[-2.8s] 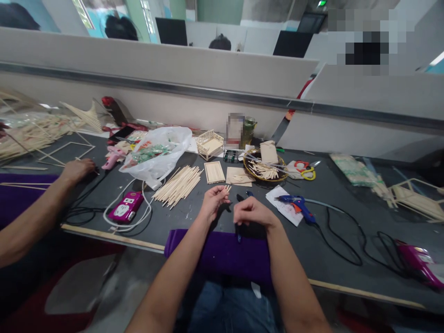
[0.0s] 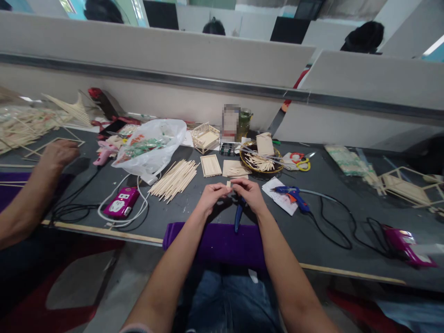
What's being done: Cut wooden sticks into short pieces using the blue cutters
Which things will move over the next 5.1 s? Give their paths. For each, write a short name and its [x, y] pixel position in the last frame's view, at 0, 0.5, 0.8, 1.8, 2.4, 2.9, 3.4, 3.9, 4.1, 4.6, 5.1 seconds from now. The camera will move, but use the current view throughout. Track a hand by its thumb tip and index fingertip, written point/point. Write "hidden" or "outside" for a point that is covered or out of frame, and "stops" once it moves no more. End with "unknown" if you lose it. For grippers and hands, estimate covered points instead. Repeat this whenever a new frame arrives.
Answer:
left hand: [233, 189]/[231, 191] [239, 198]/[239, 192] [239, 193]/[239, 192] [238, 194]/[239, 191] [236, 190]/[237, 191] stops

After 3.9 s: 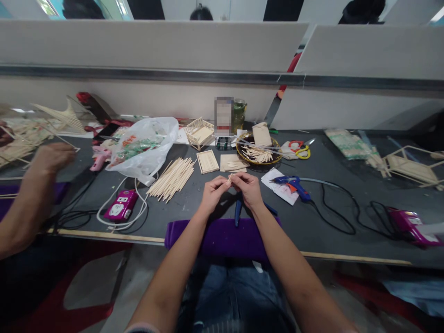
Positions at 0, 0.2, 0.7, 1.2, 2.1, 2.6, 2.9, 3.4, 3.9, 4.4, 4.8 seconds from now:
short wooden stick: [230, 179] [231, 182] [232, 182] [231, 182] [231, 180] [223, 175] [223, 175] [223, 177] [220, 175] [216, 173] [215, 178]
short wooden stick: hidden hidden [233, 183] hidden hidden [247, 167] [266, 140] hidden hidden hidden hidden
small wooden stick piece: hidden hidden hidden hidden hidden hidden hidden hidden [229, 165] [219, 172] [223, 173]
left hand: [232, 183]/[232, 189] [234, 185]/[235, 189] [234, 185]/[234, 188] [233, 184]/[234, 187] [232, 183]/[233, 185] [225, 178]/[226, 181] [225, 178]/[226, 181] [225, 179]/[226, 183] [220, 176]/[222, 180] [218, 175]/[219, 173] [213, 174]/[217, 175]
right hand: [231, 177]/[230, 179] [231, 177]/[231, 180] [232, 178]/[233, 181] [232, 179]/[232, 182] [232, 177]/[232, 180] [251, 164]/[248, 166] [269, 142]/[265, 141] [229, 175]/[222, 170] [232, 162]/[231, 164] [219, 170]/[220, 174] [224, 172]/[224, 174]

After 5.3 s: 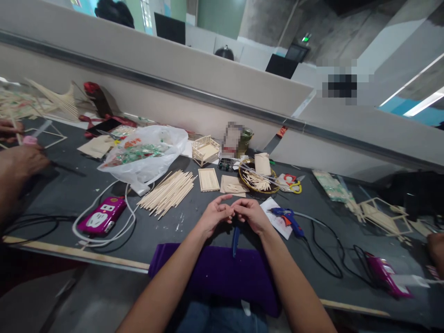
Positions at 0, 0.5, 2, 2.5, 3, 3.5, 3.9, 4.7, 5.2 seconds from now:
short wooden stick: [231, 209] [222, 198] [222, 196] [231, 206] stops
small wooden stick piece: [233, 207] [252, 180] hidden hidden hidden hidden hidden hidden hidden
left hand: [236, 209]/[232, 196] [226, 200]/[224, 196] [226, 198]/[225, 198] [236, 207]/[233, 208] [236, 208]/[234, 209] [238, 211]/[237, 206] [236, 207]/[234, 208] [237, 207]/[236, 205] [236, 207]/[235, 204]
right hand: [232, 208]/[231, 210] [254, 181]/[253, 185] [243, 196]/[242, 197] [235, 201]/[233, 202] [236, 202]/[237, 206] stops

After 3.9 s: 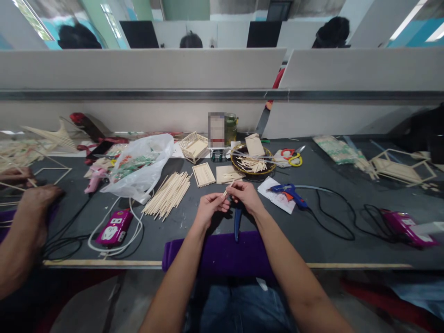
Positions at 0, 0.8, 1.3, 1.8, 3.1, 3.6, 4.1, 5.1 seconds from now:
longer wooden stick: [230, 187] [231, 185] [230, 186] [219, 197] hidden hidden hidden hidden
left hand: [227, 196]/[228, 197] [227, 196]/[228, 194] [226, 196]/[227, 193] [219, 200]/[220, 189] [224, 203]/[225, 192] [226, 202]/[227, 200] stops
right hand: [226, 189]/[229, 192] [226, 188]/[228, 192] [226, 188]/[228, 193] [220, 197]/[219, 201] [222, 197]/[225, 201] [223, 197]/[225, 200] [223, 198]/[225, 202] [225, 195]/[226, 198]

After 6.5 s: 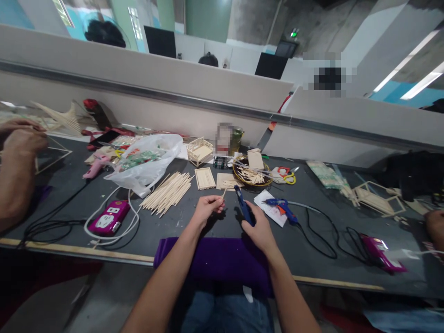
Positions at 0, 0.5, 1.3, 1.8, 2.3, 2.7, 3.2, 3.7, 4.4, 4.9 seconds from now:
blue cutters: [243, 206] [232, 202] [224, 196] [248, 207] [238, 216] [235, 219] [234, 223] [235, 219] [233, 213] [233, 213]
longer wooden stick: [224, 193] [224, 195] [215, 190] [225, 196] [231, 209] [229, 210] [229, 211] [230, 202] stops
left hand: [226, 200]/[225, 201] [226, 205]/[227, 206] [220, 196]/[220, 197] [227, 203]/[225, 204] [229, 211]/[226, 218] [227, 208]/[225, 217] [227, 208]/[223, 221] [228, 209]/[226, 214] [226, 205]/[224, 209] [226, 205]/[224, 209]
right hand: [245, 220]/[244, 202] [233, 206]/[227, 209] [216, 217]/[236, 194] [253, 221]/[249, 200] [250, 223]/[242, 200] [246, 222]/[237, 202] [246, 224]/[236, 209] [243, 227]/[234, 222] [236, 223]/[235, 225] [236, 223]/[236, 226]

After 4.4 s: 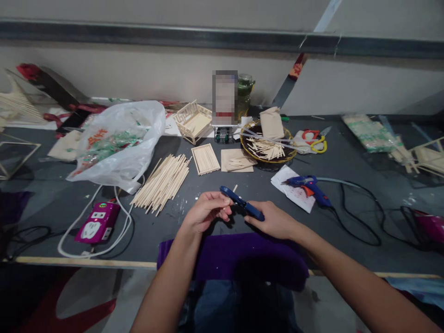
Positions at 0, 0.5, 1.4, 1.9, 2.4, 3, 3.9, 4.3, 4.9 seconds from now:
blue cutters: [243, 203] [242, 203] [251, 185] [233, 188] [233, 187] [231, 184] [232, 213] stops
longer wooden stick: [234, 191] [236, 191] [233, 181] hidden hidden hidden hidden hidden hidden
left hand: [232, 201]/[231, 203] [233, 201]/[231, 204] [226, 194]/[224, 193] [227, 189]/[224, 186] [224, 185]/[223, 184] [222, 182]/[221, 181] [204, 179]/[203, 175] [200, 179]/[199, 177] [208, 181]/[206, 178]
right hand: [247, 217]/[247, 219] [247, 216]/[247, 219] [249, 205]/[246, 203] [238, 204]/[239, 200] [240, 203]/[238, 196] [238, 201]/[239, 196] [228, 170]/[226, 167] [218, 160]/[216, 160] [215, 162]/[214, 161]

